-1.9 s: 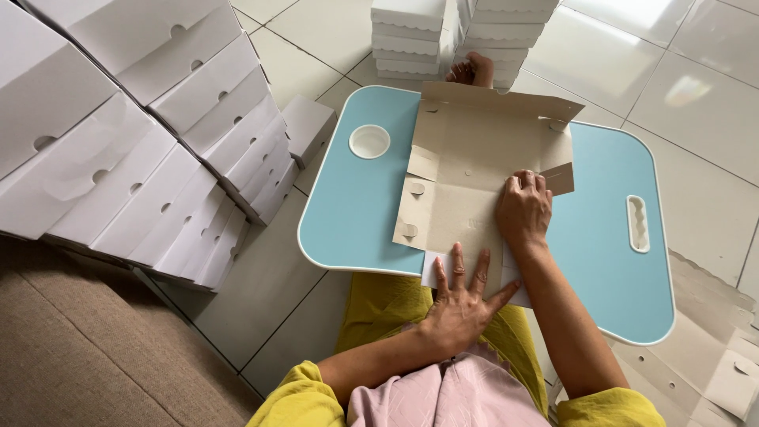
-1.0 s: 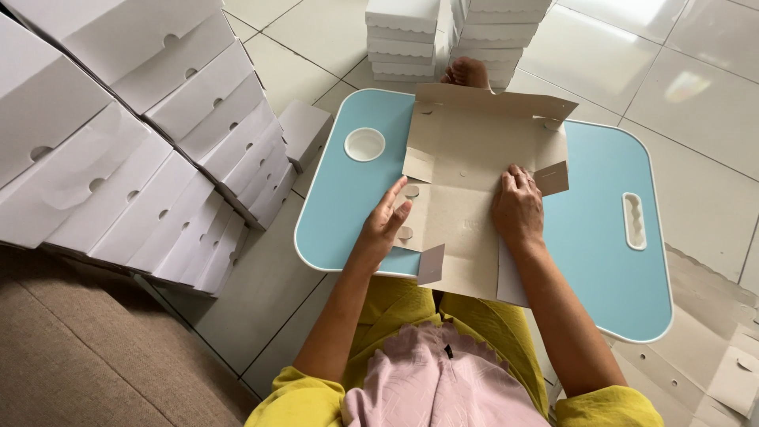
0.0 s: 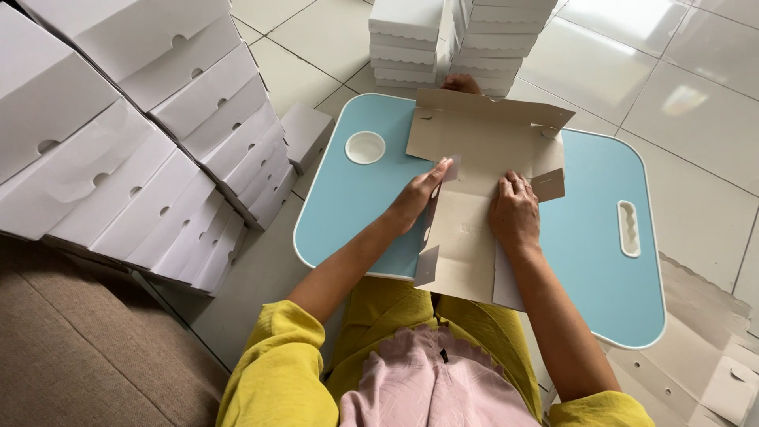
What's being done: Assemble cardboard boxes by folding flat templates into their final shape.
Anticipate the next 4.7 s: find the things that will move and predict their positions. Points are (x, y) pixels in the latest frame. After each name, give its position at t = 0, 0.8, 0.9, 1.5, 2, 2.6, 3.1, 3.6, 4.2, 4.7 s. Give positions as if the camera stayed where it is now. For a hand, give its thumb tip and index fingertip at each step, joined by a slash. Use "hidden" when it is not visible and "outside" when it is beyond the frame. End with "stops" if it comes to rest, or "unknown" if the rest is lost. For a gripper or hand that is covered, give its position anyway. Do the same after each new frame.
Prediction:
left hand: (442, 164)/(451, 157) (479, 205)/(465, 170) (479, 207)/(466, 170) (478, 206)/(464, 170) (477, 204)/(463, 168) (476, 203)/(464, 168) (475, 203)/(463, 168) (478, 215)/(466, 180) (418, 114)/(411, 99) (444, 147)/(450, 131)
right hand: (503, 192)/(502, 178) (506, 195)/(503, 179) (506, 194)/(514, 166) (522, 179)/(548, 151) (480, 192)/(506, 177) (476, 193)/(497, 172) (542, 150)/(547, 142) (529, 138)/(535, 128) (533, 140)/(538, 127) (548, 143)/(563, 117)

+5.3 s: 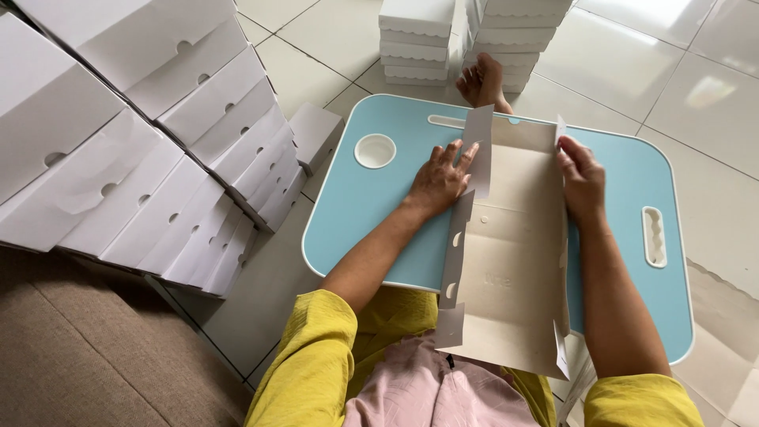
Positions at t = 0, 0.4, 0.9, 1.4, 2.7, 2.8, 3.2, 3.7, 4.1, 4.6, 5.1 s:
white and tan cardboard box template: (512, 221) (505, 223) (501, 228) (501, 224) (511, 245) (515, 252) (514, 252) (502, 228) (502, 217) stops
left hand: (468, 176)/(477, 144) (476, 174)/(484, 134) (485, 178)/(482, 148) (487, 175)/(484, 144) (473, 160)/(465, 126) (451, 198)/(446, 157) (493, 346)/(473, 270) (498, 318)/(486, 257) (500, 303)/(486, 246) stops
right hand: (561, 154)/(564, 137) (517, 166)/(545, 136) (504, 171)/(527, 150) (504, 168)/(523, 147) (575, 154)/(577, 134) (607, 189)/(599, 170) (608, 349)/(606, 300) (492, 298)/(515, 260) (494, 284)/(518, 247) (534, 285)/(545, 253) (510, 358)/(527, 319)

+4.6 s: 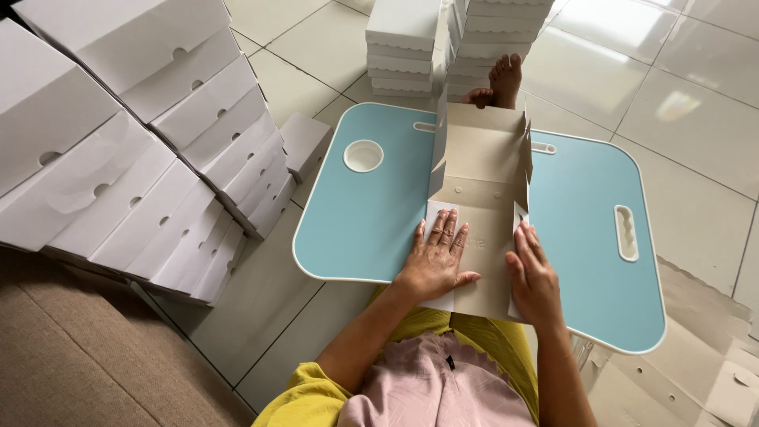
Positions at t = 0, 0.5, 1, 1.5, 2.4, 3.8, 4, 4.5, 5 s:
white and tan cardboard box template: (479, 202) (481, 202) (483, 203) (483, 204) (486, 202) (481, 208) (480, 210) (479, 216) (489, 227)
left hand: (481, 278)/(465, 228) (479, 272)/(465, 223) (444, 313)/(425, 282) (442, 316)/(436, 287) (436, 271)/(434, 259) (426, 256)/(430, 238) (417, 257)/(429, 232) (411, 264)/(430, 240) (410, 265)/(427, 245)
right hand: (508, 256)/(517, 228) (488, 323)/(502, 287) (489, 322)/(502, 291) (494, 320)/(499, 301) (495, 322)/(508, 300) (494, 324)/(503, 301) (496, 324)/(501, 309) (478, 340)/(465, 314) (523, 314)/(530, 300)

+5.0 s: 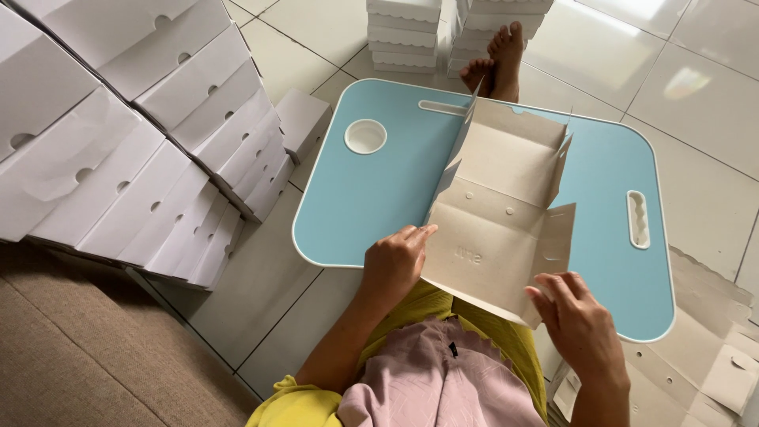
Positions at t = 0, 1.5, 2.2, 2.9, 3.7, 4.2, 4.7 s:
white and tan cardboard box template: (498, 208) (482, 193) (483, 193) (488, 191) (509, 191) (515, 194) (516, 196)
left hand: (415, 246)/(433, 226) (476, 290)/(505, 272) (490, 286)/(510, 273) (491, 312)/(527, 267) (444, 234)/(447, 230) (460, 260)/(460, 252) (459, 255)/(447, 231)
right hand: (532, 297)/(539, 283) (520, 288)/(537, 260) (526, 281)/(537, 263) (516, 279)/(522, 267) (458, 288)/(469, 259) (480, 273)/(483, 258) (473, 275)/(474, 261)

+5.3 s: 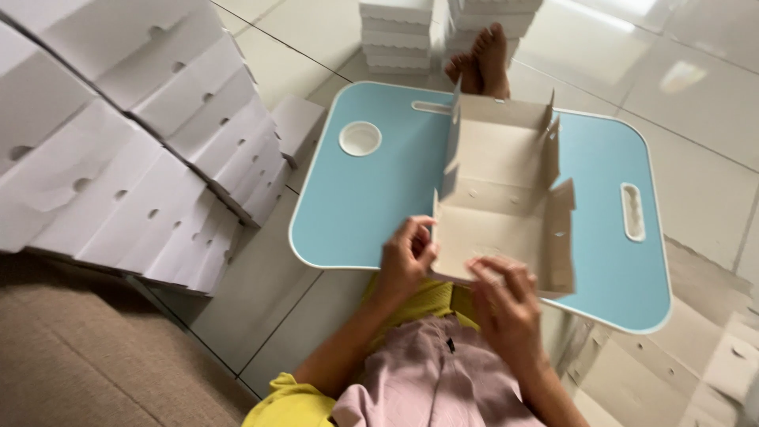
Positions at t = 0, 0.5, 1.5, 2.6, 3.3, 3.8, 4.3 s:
white and tan cardboard box template: (503, 196) (500, 197) (504, 182) (487, 185) stops
left hand: (436, 243)/(435, 226) (556, 177)/(543, 171) (546, 211)/(566, 200) (525, 220)/(533, 206) (517, 222)/(529, 212) (518, 217)/(533, 197) (523, 218)/(537, 199)
right hand: (475, 282)/(471, 264) (571, 228)/(573, 224) (567, 230)/(583, 211) (539, 214)/(556, 207) (541, 211)/(557, 203) (542, 212)/(558, 202) (556, 211)/(555, 199)

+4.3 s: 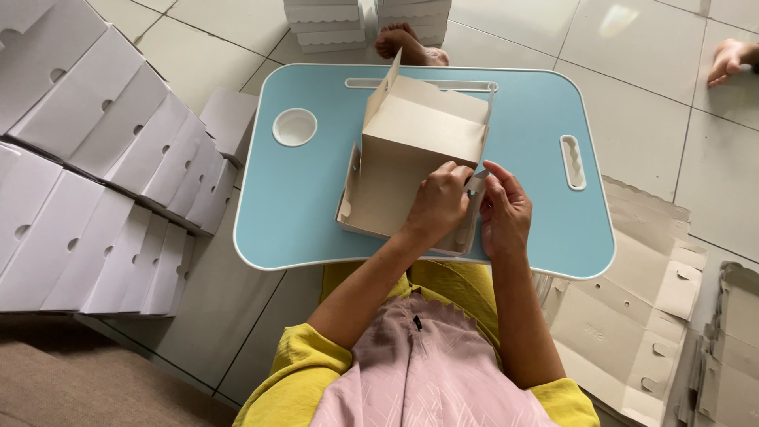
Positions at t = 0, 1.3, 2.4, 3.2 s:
white and tan cardboard box template: (417, 160) (444, 160) stops
left hand: (461, 192)/(471, 171) (389, 188)/(373, 169) (398, 198)/(388, 182) (390, 189)/(380, 178)
right hand: (490, 181)/(489, 168) (410, 191)/(405, 174) (421, 205)/(411, 186) (405, 208)/(395, 191)

